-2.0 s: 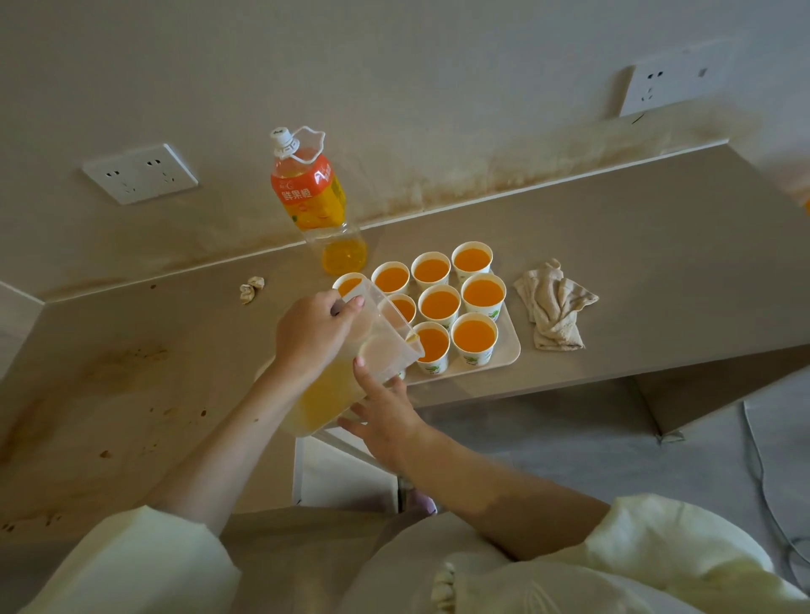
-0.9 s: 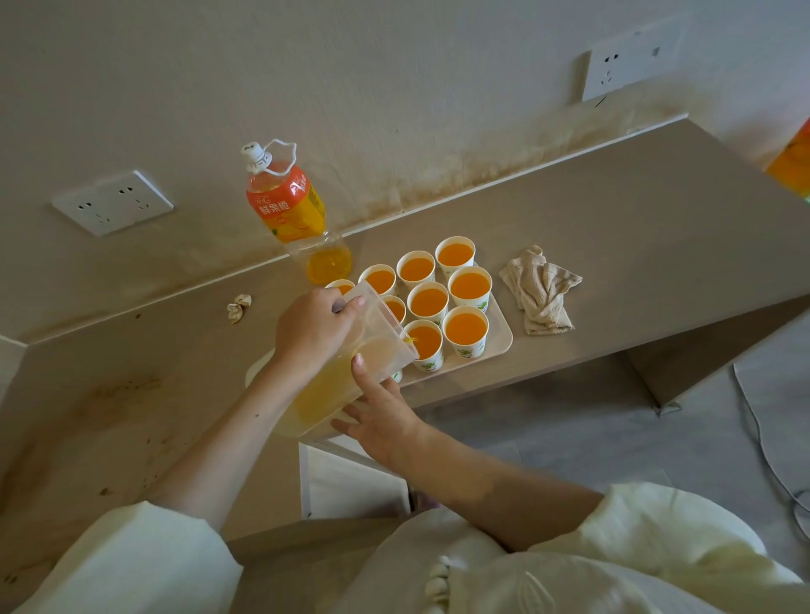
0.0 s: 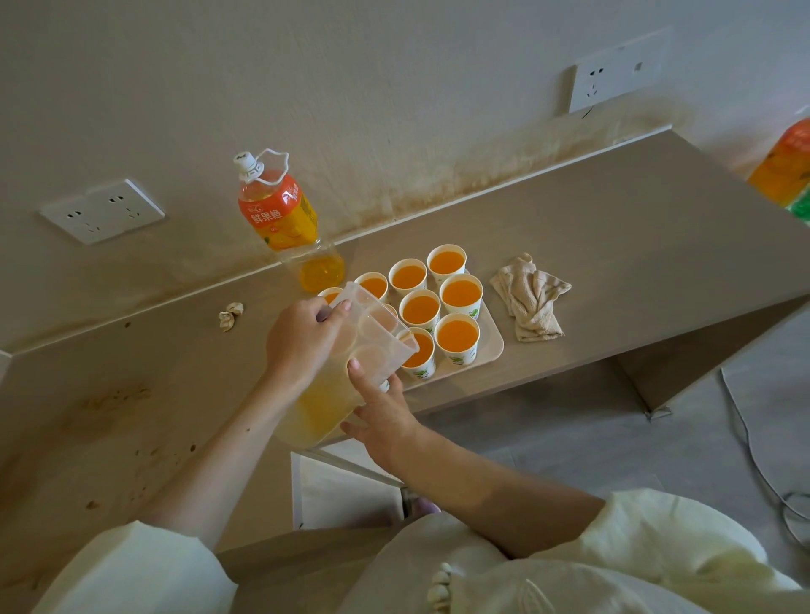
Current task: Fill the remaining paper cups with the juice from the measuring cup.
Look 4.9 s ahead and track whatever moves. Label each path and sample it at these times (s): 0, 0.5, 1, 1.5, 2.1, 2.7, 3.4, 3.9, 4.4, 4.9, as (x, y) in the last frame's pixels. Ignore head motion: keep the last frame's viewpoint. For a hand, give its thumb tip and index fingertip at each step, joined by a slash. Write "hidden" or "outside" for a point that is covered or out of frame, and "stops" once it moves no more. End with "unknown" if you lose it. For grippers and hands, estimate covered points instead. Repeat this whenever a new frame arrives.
translucent plastic measuring cup: (342, 370) (378, 342) (387, 336) (384, 336) (383, 335) (381, 336) (346, 320) (346, 306) stops
left hand: (343, 299)/(327, 331) (389, 277)/(365, 303) (413, 271)/(387, 293) (412, 272)/(383, 293) (411, 269)/(382, 290) (405, 270)/(376, 292) (361, 251)/(334, 279) (369, 245)/(340, 267) (379, 245)/(351, 264) (375, 245)/(347, 267)
right hand: (341, 358)/(367, 361) (378, 338)/(398, 345) (394, 330)/(400, 339) (391, 332)/(397, 339) (390, 329)/(395, 338) (387, 332)/(399, 341) (348, 314)/(373, 321) (350, 304)/(365, 307) stops

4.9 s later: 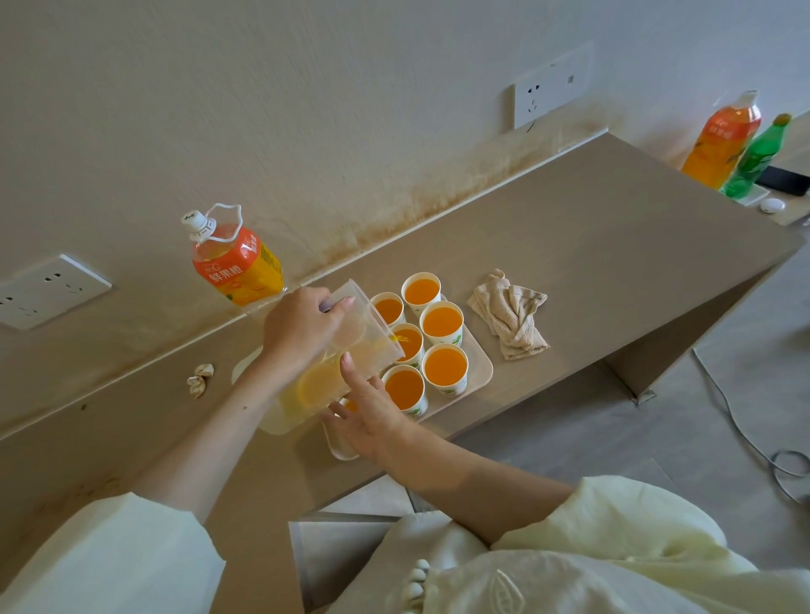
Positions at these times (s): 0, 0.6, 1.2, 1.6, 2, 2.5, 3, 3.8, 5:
translucent plastic measuring cup: (330, 360) (322, 355) (308, 321) (307, 314) (307, 311) (309, 309) (308, 308) (269, 360) (273, 385)
left hand: (348, 293)/(323, 321) (324, 289)/(303, 321) (319, 256)/(295, 282) (322, 251)/(300, 275) (327, 252)/(302, 272) (329, 252)/(304, 270) (321, 250)/(297, 270) (273, 296)/(243, 325) (280, 319)/(257, 348)
right hand: (333, 356)/(349, 359) (320, 347)/(350, 350) (310, 314)/(327, 324) (307, 306)/(322, 317) (312, 306)/(321, 317) (314, 303)/(322, 315) (310, 305)/(328, 315) (275, 364)/(296, 363) (276, 383)/(294, 379)

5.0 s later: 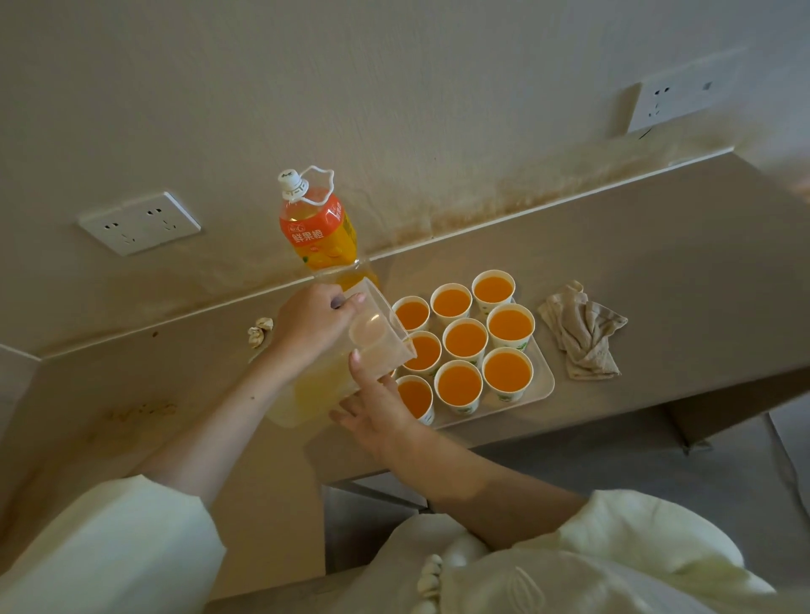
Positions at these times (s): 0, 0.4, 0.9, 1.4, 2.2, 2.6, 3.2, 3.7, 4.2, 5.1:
translucent plastic measuring cup: (340, 354) (338, 333) (340, 315) (340, 310) (331, 312) (346, 302) (425, 267) (435, 265) stops
left hand: (358, 291)/(334, 315) (352, 267)/(328, 291) (364, 251)/(339, 270) (366, 248)/(338, 265) (351, 249)/(327, 270) (354, 237)/(331, 264) (445, 204)/(425, 228) (467, 206)/(445, 224) (474, 208)/(449, 221) (476, 209)/(451, 224)
right hand: (345, 353)/(356, 351) (345, 328)/(356, 332) (349, 308)/(352, 315) (347, 303)/(350, 310) (339, 307)/(346, 312) (347, 298)/(366, 305) (429, 259)/(434, 270) (445, 258)/(438, 269) (451, 257)/(439, 268) (452, 255)/(440, 272)

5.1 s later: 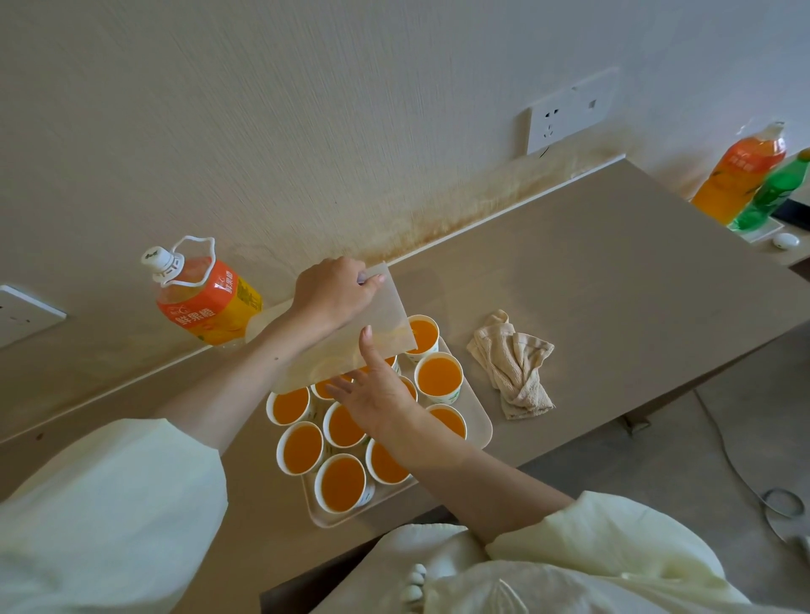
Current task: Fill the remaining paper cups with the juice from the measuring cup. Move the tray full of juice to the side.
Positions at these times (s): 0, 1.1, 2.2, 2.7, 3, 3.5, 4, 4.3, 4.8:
translucent plastic measuring cup: (344, 332) (310, 283) (342, 280) stops
left hand: (378, 270)/(353, 292) (266, 231)/(265, 268) (291, 285)/(298, 293) (291, 284)/(287, 283) (293, 303)/(294, 303) (220, 437)/(231, 439) (286, 504)/(289, 504) (299, 494)/(305, 499) (303, 486)/(310, 492)
right hand: (357, 329)/(353, 337) (313, 316)/(334, 278) (377, 298)/(378, 274) (404, 290)/(403, 268) (443, 309)/(441, 289) (488, 337)/(502, 337) (479, 396)/(474, 395) (470, 406)/(472, 396) (473, 397)/(477, 402)

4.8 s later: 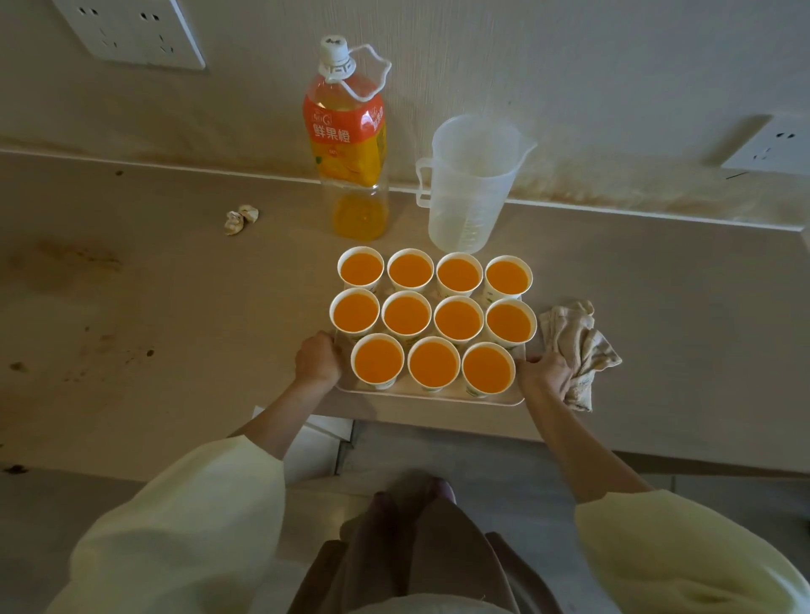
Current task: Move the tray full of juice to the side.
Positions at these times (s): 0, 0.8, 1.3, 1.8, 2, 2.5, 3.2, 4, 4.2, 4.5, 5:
tray of juice-filled paper cups: (432, 328) (434, 326) (433, 327) (434, 328) (435, 327) (441, 319) (507, 322) (686, 334) (714, 326) (744, 304) (778, 276)
left hand: (333, 344)/(335, 353) (343, 342)/(336, 351) (360, 345)/(344, 353) (357, 342)/(344, 354) (357, 342)/(342, 353) (359, 338)/(344, 346) (399, 330)/(391, 337) (573, 332)/(561, 346) (604, 322)/(590, 333) (630, 297)/(624, 307) (676, 279)/(665, 292)
right hand: (519, 360)/(520, 367) (519, 341)/(525, 363) (525, 353)/(528, 362) (528, 355)/(528, 362) (530, 356)/(530, 361) (544, 351)/(538, 357) (634, 370)/(612, 384) (804, 382)/(783, 394) outside outside outside

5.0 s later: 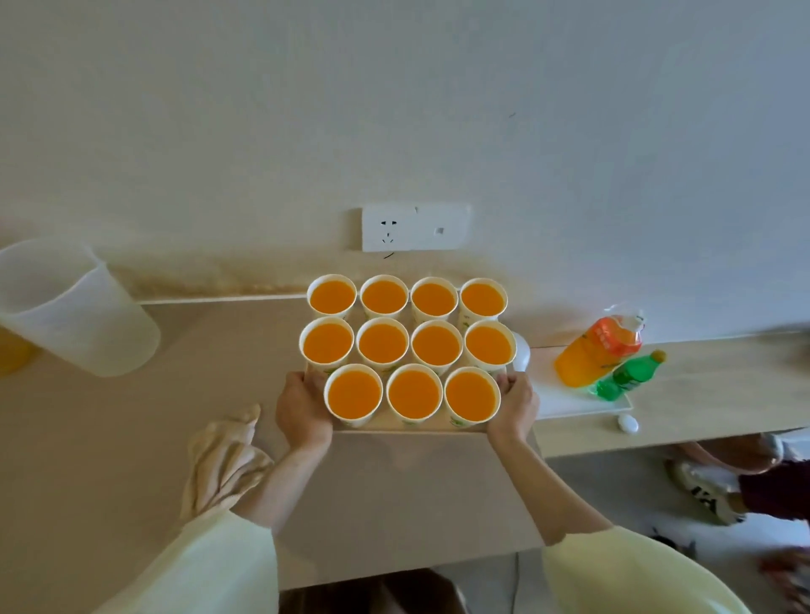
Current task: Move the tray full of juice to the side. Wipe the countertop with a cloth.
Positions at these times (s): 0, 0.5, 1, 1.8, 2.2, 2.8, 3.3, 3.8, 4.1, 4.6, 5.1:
tray of juice-filled paper cups: (409, 353) (428, 340) stops
beige cloth: (227, 465) (227, 465) (227, 465) (227, 465) (227, 465) (227, 465) (227, 465) (227, 465) (234, 459) (60, 517) (129, 485)
left hand: (315, 373)/(311, 387) (346, 366)/(342, 376) (347, 365)/(341, 373) (346, 363)/(343, 369) (340, 359)/(341, 371) (335, 363)/(334, 373) (333, 365)/(334, 374) (303, 401)/(292, 396) (256, 465)/(253, 416) (42, 535)/(41, 492) (117, 521)/(130, 477)
right hand: (509, 379)/(498, 389) (517, 357)/(505, 369) (506, 348)/(499, 360) (505, 341)/(497, 355) (503, 345)/(505, 354) (503, 348)/(502, 359) (504, 347)/(502, 358) (501, 413)/(512, 394) (406, 471)/(422, 439) (222, 513)/(230, 476) (189, 459)/(206, 429)

